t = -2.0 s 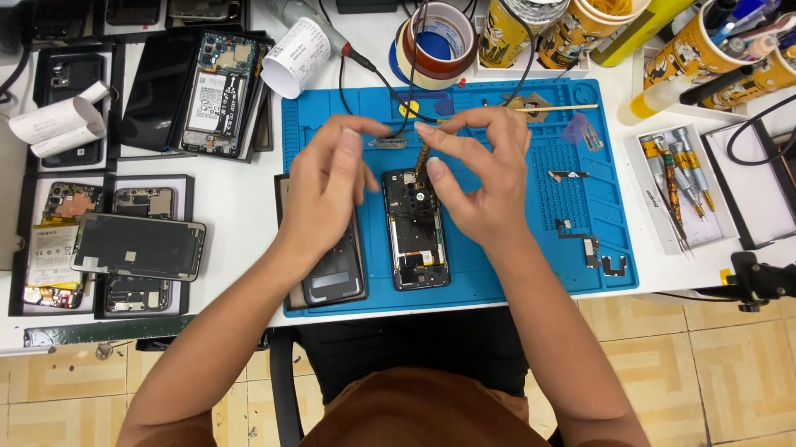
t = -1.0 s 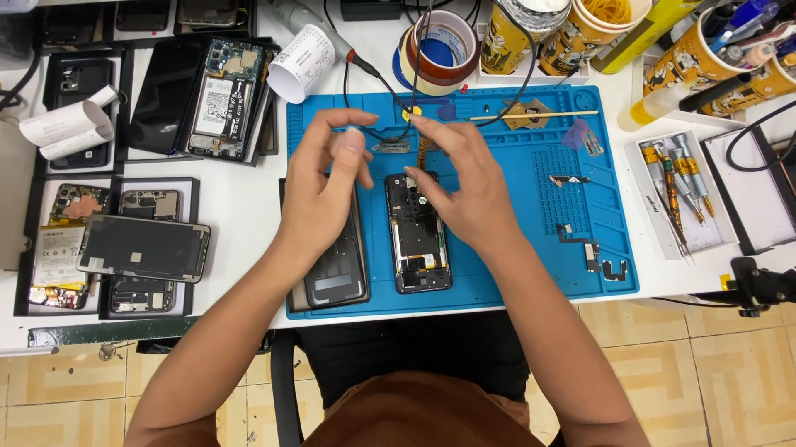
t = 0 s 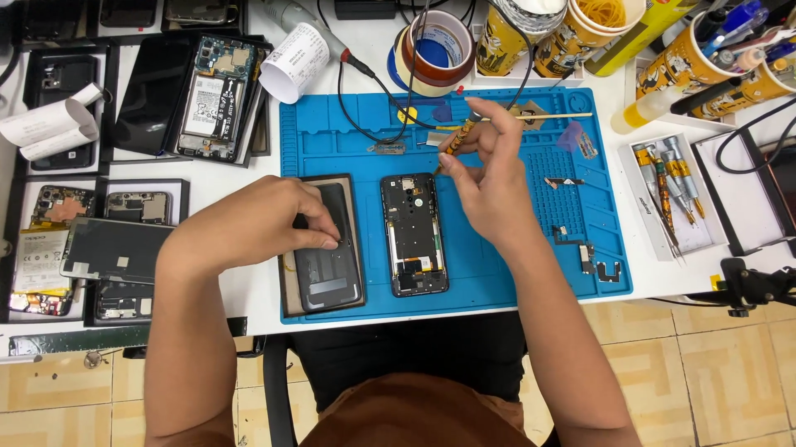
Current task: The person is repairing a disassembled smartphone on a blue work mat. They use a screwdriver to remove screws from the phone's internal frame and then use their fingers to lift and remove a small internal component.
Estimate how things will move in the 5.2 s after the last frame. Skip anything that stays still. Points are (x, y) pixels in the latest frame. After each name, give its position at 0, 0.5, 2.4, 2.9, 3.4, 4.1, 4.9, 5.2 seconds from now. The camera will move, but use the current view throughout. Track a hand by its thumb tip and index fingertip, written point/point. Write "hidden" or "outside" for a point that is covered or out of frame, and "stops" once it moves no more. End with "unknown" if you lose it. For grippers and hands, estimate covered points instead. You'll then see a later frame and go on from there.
orange patterned precision screwdriver: (458, 139) (448, 147) hidden hidden hidden hidden (471, 163) (485, 155)
left hand: (329, 244)/(336, 242) (338, 228)/(339, 225) (380, 173)/(408, 115) (353, 190)/(385, 100) (346, 180)/(384, 101) (319, 190)/(376, 125) (423, 214)/(413, 215) (377, 237)/(359, 215)
right hand: (454, 156)/(477, 104) (439, 161)/(453, 118) unknown

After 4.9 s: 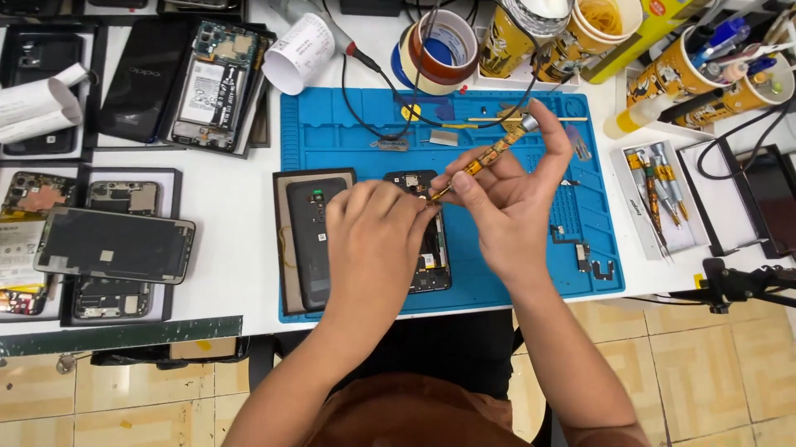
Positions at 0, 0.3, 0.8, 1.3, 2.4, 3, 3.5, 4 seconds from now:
orange patterned precision screwdriver: (486, 156) (496, 150) (494, 148) (475, 153) (464, 167) (461, 168) (463, 163) (502, 149)
left hand: (434, 208)/(424, 208) (386, 231)/(369, 208) (377, 228)/(366, 228) (349, 233)/(343, 228) (436, 142)/(445, 122) (429, 126)/(450, 116) (430, 127)/(458, 134) (442, 199)/(423, 200)
right hand: (460, 174)/(526, 110) (469, 165)/(529, 112) (470, 161)/(520, 117) (449, 172)/(491, 129) (484, 177)/(478, 142) (479, 182)/(472, 147) (450, 176)/(475, 140) (474, 168)/(543, 114)

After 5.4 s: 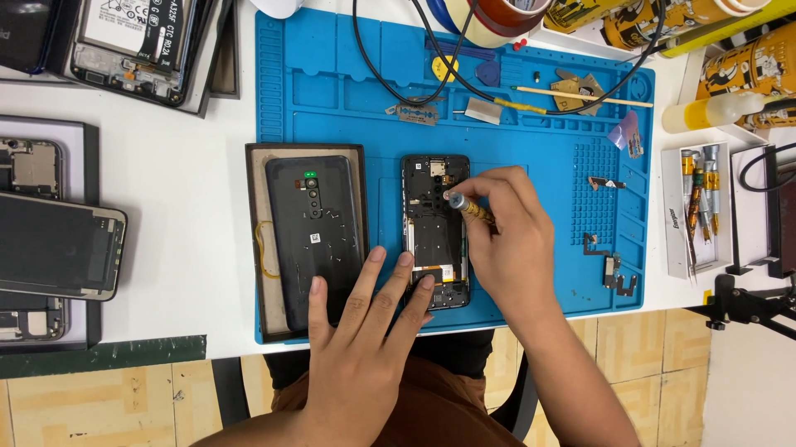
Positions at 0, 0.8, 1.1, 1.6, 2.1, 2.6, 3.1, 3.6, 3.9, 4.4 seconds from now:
orange patterned precision screwdriver: (474, 209) (478, 208) (481, 206) (482, 203) (485, 196) (460, 187) (479, 207) (479, 204) (475, 197) (464, 185)
left hand: (423, 317)/(432, 280) (419, 319)/(429, 283) (420, 321)/(430, 282) (422, 320)/(429, 284) (421, 318)/(428, 282) (418, 324)/(427, 283) (421, 321)/(427, 280) (419, 326)/(425, 285) stops
right hand: (468, 201)/(457, 191) (465, 202)/(458, 193) (460, 197)/(455, 189) (455, 196)/(460, 190) (451, 195)/(463, 185) (451, 192)/(463, 188) (454, 201)/(460, 190) (454, 199)/(466, 192) (446, 200)/(459, 190) (450, 192)/(462, 185)

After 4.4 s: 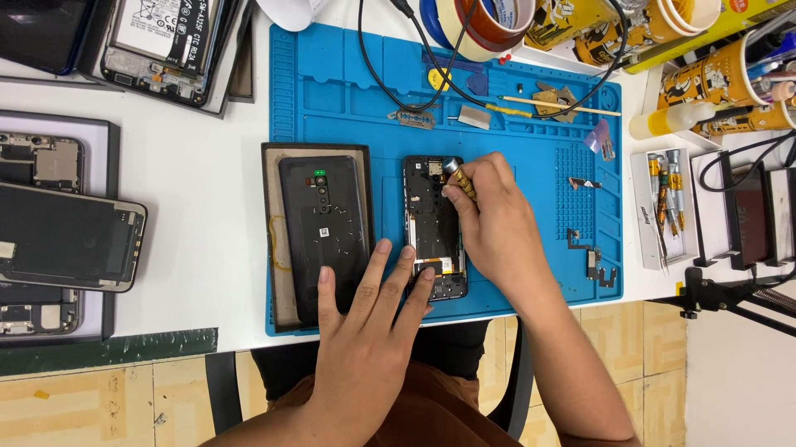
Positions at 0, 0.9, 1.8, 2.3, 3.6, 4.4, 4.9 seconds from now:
orange patterned precision screwdriver: (463, 181) (485, 309) (557, 190) (514, 165) (546, 207) (495, 189) (508, 166)
left hand: (421, 316)/(431, 272) (467, 357)/(478, 329) (52, 323)/(79, 336) (30, 328)/(20, 344) (529, 284)/(485, 158) (477, 253)/(467, 219) (454, 249)/(455, 239)
right hand: (451, 187)/(461, 182) (470, 321)/(466, 333) (522, 199)/(601, 165) (480, 177)/(550, 149) (573, 226)/(548, 185) (467, 206)/(513, 162) (484, 184)/(553, 128)

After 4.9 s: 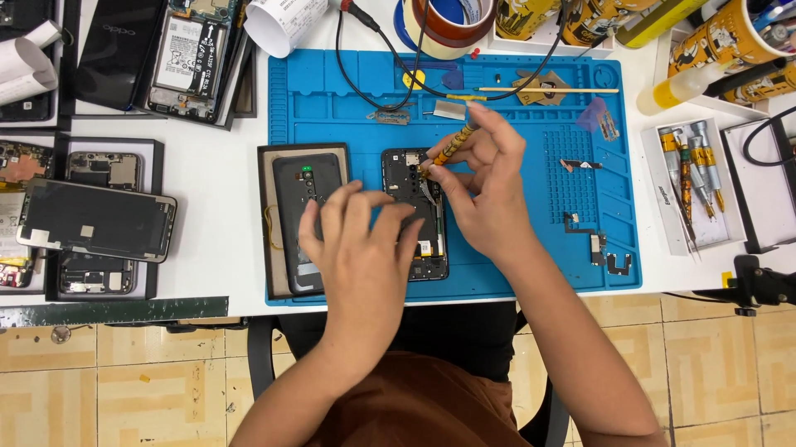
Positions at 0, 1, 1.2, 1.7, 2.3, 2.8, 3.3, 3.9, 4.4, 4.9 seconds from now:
orange patterned precision screwdriver: (451, 145) (433, 167) (464, 144) (488, 198) (461, 242) (441, 258) (455, 257) (500, 210) stops
left hand: (413, 227)/(408, 216) (433, 250)/(424, 250) (433, 250)/(425, 247) (424, 233)/(415, 249) (317, 234)/(315, 229) (395, 290)/(373, 291) (390, 267)/(387, 288) (402, 196)/(403, 202) (405, 221)/(419, 211) (420, 219)/(418, 217)
right hand: (440, 166)/(478, 104) (415, 189)/(436, 141) (442, 166)/(491, 106) (451, 221)/(529, 163) (440, 255)/(482, 224) (428, 266)/(455, 255) (436, 262)/(469, 259) (482, 234)/(490, 193) (480, 249)/(478, 232) (461, 258)/(449, 239)

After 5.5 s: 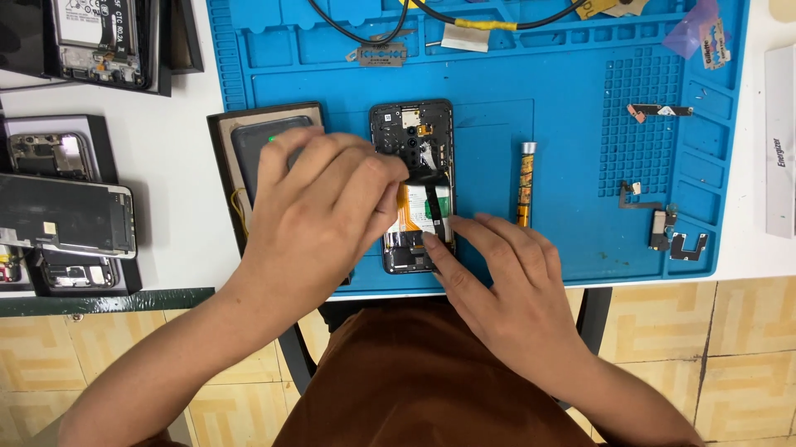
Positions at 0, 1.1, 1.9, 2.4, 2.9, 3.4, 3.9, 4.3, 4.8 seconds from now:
black internal cover with flexible film: (423, 175) (424, 167) (421, 160) (408, 184) (431, 195) (438, 181) (440, 176) (429, 178) (402, 192)
left hand: (392, 164)/(394, 176) (395, 162)/(398, 162) (376, 164)/(401, 140) (373, 204)/(398, 160) (380, 148)/(436, 130) (421, 135)/(470, 99) (431, 130)/(465, 115) (412, 141)/(453, 98) (400, 255)/(370, 236)
right hand: (446, 264)/(431, 238) (405, 252)/(417, 197) (406, 256)/(418, 199) (402, 258)/(413, 201) (404, 259)/(422, 205) (407, 259)/(427, 204) (411, 260)/(429, 201) (407, 261)/(428, 206) (421, 212)/(424, 159)

